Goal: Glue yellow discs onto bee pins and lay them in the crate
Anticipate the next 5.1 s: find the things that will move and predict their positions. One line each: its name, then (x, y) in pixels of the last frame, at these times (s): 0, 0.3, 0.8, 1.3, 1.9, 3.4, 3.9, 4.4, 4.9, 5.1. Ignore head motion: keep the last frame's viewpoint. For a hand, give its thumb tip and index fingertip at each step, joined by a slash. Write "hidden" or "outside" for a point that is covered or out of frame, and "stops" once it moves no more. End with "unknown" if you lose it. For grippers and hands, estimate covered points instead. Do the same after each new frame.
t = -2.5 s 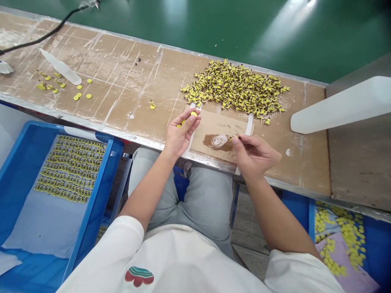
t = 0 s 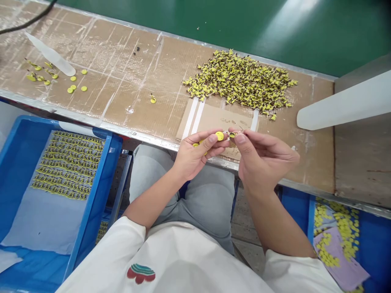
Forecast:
yellow and brown bee pin: (232, 136) (227, 135) (225, 136) (223, 136) (221, 136) (198, 148) (174, 140) (162, 138) (152, 135) (149, 133)
yellow disc: (219, 136) (219, 136) (218, 136) (219, 136) (218, 136) (194, 147) (170, 141) (157, 140) (146, 137) (144, 134)
handful of yellow discs: (197, 144) (198, 144) (198, 143) (198, 143) (197, 143) (174, 163) (151, 156) (140, 154) (133, 151) (131, 150)
left hand: (218, 135)/(221, 130) (219, 135)/(222, 131) (218, 134)/(222, 131) (220, 136)/(220, 132) (219, 136)/(220, 131) (196, 149)/(196, 138) (171, 144)/(174, 139) (157, 139)/(162, 136) (147, 139)/(150, 136) (144, 137)/(147, 133)
right hand: (236, 137)/(243, 132) (233, 137)/(242, 132) (231, 136)/(238, 132) (228, 139)/(236, 135) (226, 141)/(233, 135) (200, 144)/(204, 142) (175, 139)/(181, 138) (161, 137)/(170, 134) (153, 134)/(162, 131) (151, 131)/(159, 127)

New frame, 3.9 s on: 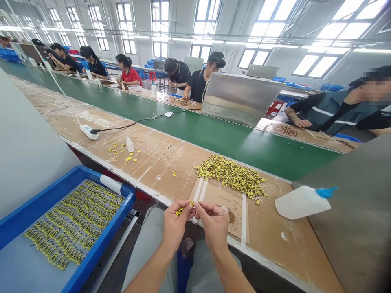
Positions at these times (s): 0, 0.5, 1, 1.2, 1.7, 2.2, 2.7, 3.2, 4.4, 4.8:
yellow and brown bee pin: (194, 203) (186, 201) (179, 198) (178, 196) (179, 179) (178, 175) stops
yellow disc: (192, 203) (184, 201) (178, 198) (177, 196) (179, 181) (178, 176) stops
yellow disc: hidden hidden hidden hidden hidden hidden hidden hidden (199, 227) (198, 219)
handful of yellow discs: (179, 212) (171, 209) (166, 206) (165, 205) (163, 208) (156, 207) (160, 207) (175, 217) (185, 231) (191, 235)
left hand: (194, 205)/(193, 203) (186, 200)/(185, 199) (179, 199)/(178, 198) (177, 198)/(175, 196) (164, 193)/(170, 193) (157, 197)/(164, 190) (160, 197)/(165, 193) (177, 204)/(178, 206) (200, 228)/(200, 225) (197, 218)/(198, 214)
right hand: (194, 203)/(196, 203) (186, 200)/(189, 199) (181, 197)/(184, 196) (180, 195)/(183, 194) (181, 178)/(183, 178) (179, 177)/(180, 174) (162, 215)/(160, 211) (177, 225)/(175, 219) (201, 231)/(200, 225) (212, 233)/(210, 224)

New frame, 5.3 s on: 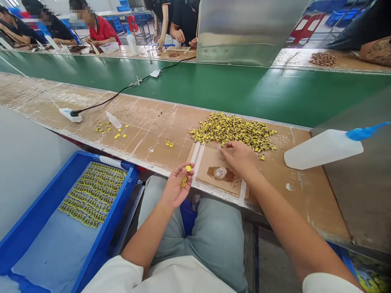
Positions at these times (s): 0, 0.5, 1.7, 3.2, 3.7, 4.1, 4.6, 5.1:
yellow and brown bee pin: (222, 146) (221, 145) (238, 155) (225, 174) (232, 169) (235, 171) (220, 170) (219, 171)
yellow disc: (188, 168) (194, 149) (198, 154) (198, 155) (199, 155) (213, 169) stops
handful of yellow discs: (184, 181) (189, 163) (192, 166) (191, 166) (192, 168) (201, 180) (201, 177) (200, 176)
left hand: (187, 168)/(187, 165) (192, 150)/(194, 146) (196, 155)/(198, 151) (196, 154)/(198, 150) (198, 155)/(198, 151) (211, 169)/(214, 164) (215, 173)/(218, 167) (214, 171)/(216, 166)
right hand: (222, 149)/(225, 146) (225, 144)/(224, 144) (239, 157)/(240, 154) (227, 174)/(229, 170) (232, 172)/(235, 170) (237, 171)/(243, 168) (224, 172)/(228, 168) (222, 171)/(227, 168)

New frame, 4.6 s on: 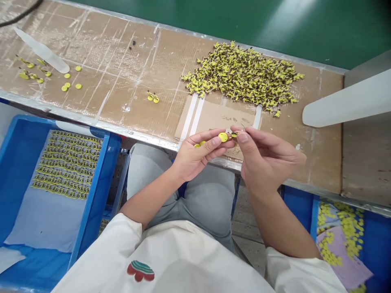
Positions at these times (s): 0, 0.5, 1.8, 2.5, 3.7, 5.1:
yellow and brown bee pin: (233, 135) (229, 136) (224, 137) (220, 136) (214, 135) (199, 129)
yellow disc: (223, 137) (222, 136) (220, 136) (217, 136) (210, 134) (196, 129)
handful of yellow discs: (200, 145) (199, 144) (198, 144) (194, 145) (189, 151) (174, 144)
left hand: (222, 138)/(225, 129) (221, 137)/(224, 129) (220, 138)/(220, 131) (219, 136)/(219, 130) (211, 142)/(212, 129) (198, 138)/(194, 123)
right hand: (240, 137)/(249, 130) (235, 136)/(242, 130) (228, 140)/(236, 133) (225, 138)/(233, 132) (216, 134)/(224, 132) (200, 127)/(208, 123)

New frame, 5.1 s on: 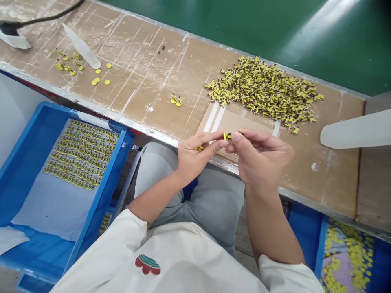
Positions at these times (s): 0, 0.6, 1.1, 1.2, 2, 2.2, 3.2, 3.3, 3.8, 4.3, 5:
yellow and brown bee pin: (229, 136) (191, 106) (186, 101) stops
yellow disc: (225, 136) (189, 108) (187, 106) (187, 106) (184, 104) stops
yellow disc: hidden hidden hidden hidden hidden (194, 145) (225, 143) (225, 143) (222, 141) (214, 131) (217, 132)
handful of yellow discs: (200, 147) (170, 128) (166, 127) (167, 128) (180, 136) (186, 141) (205, 149) (205, 149) (203, 148) (202, 145) (202, 143)
left hand: (226, 144)/(224, 130) (163, 110)/(178, 104) (162, 113)/(172, 103) (161, 111)/(173, 104) (174, 122)/(186, 120) (190, 125)/(199, 127) (226, 148)/(227, 138) (227, 149)/(227, 138) (223, 144)/(223, 135) (215, 134)/(214, 126) (218, 136)/(216, 127)
right hand: (231, 134)/(237, 132) (192, 105)/(194, 103) (186, 104)/(188, 98) (187, 104)/(190, 97) (185, 144)/(188, 135) (199, 150)/(200, 147) (227, 151)/(240, 143) (227, 151)/(242, 143) (225, 155)/(242, 145) (298, 133)/(307, 129) (299, 135)/(300, 130)

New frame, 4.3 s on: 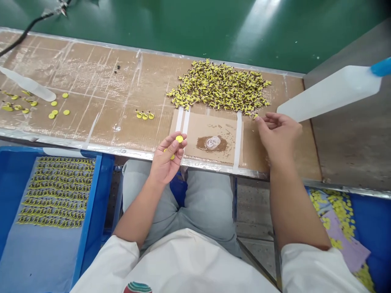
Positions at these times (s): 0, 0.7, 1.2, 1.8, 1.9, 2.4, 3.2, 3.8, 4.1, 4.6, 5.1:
yellow and brown bee pin: (255, 116) (254, 120) (254, 123) (248, 128) (236, 134) (218, 141) (226, 139) (218, 142) (218, 142) (230, 142) (207, 148)
yellow disc: (179, 139) (182, 139) (182, 139) (181, 139) (181, 139) (182, 140) (182, 140) (182, 139) (181, 139) (188, 142) (196, 147)
left hand: (179, 142)/(178, 134) (183, 143)/(180, 134) (183, 142)/(181, 135) (181, 141)/(179, 134) (182, 142)/(179, 135) (182, 143)/(181, 135) (182, 142)/(180, 134) (181, 142)/(180, 134) (181, 142)/(180, 135) (186, 144)/(186, 138) (195, 149)/(195, 141)
right hand: (256, 120)/(264, 115) (258, 121)/(259, 117) (252, 126)/(253, 121) (244, 129)/(249, 124) (234, 137)/(240, 130) (220, 144)/(224, 140) (223, 144)/(228, 138) (219, 145)/(223, 139) (219, 145)/(224, 140) (232, 144)/(239, 139) (211, 149)/(217, 144)

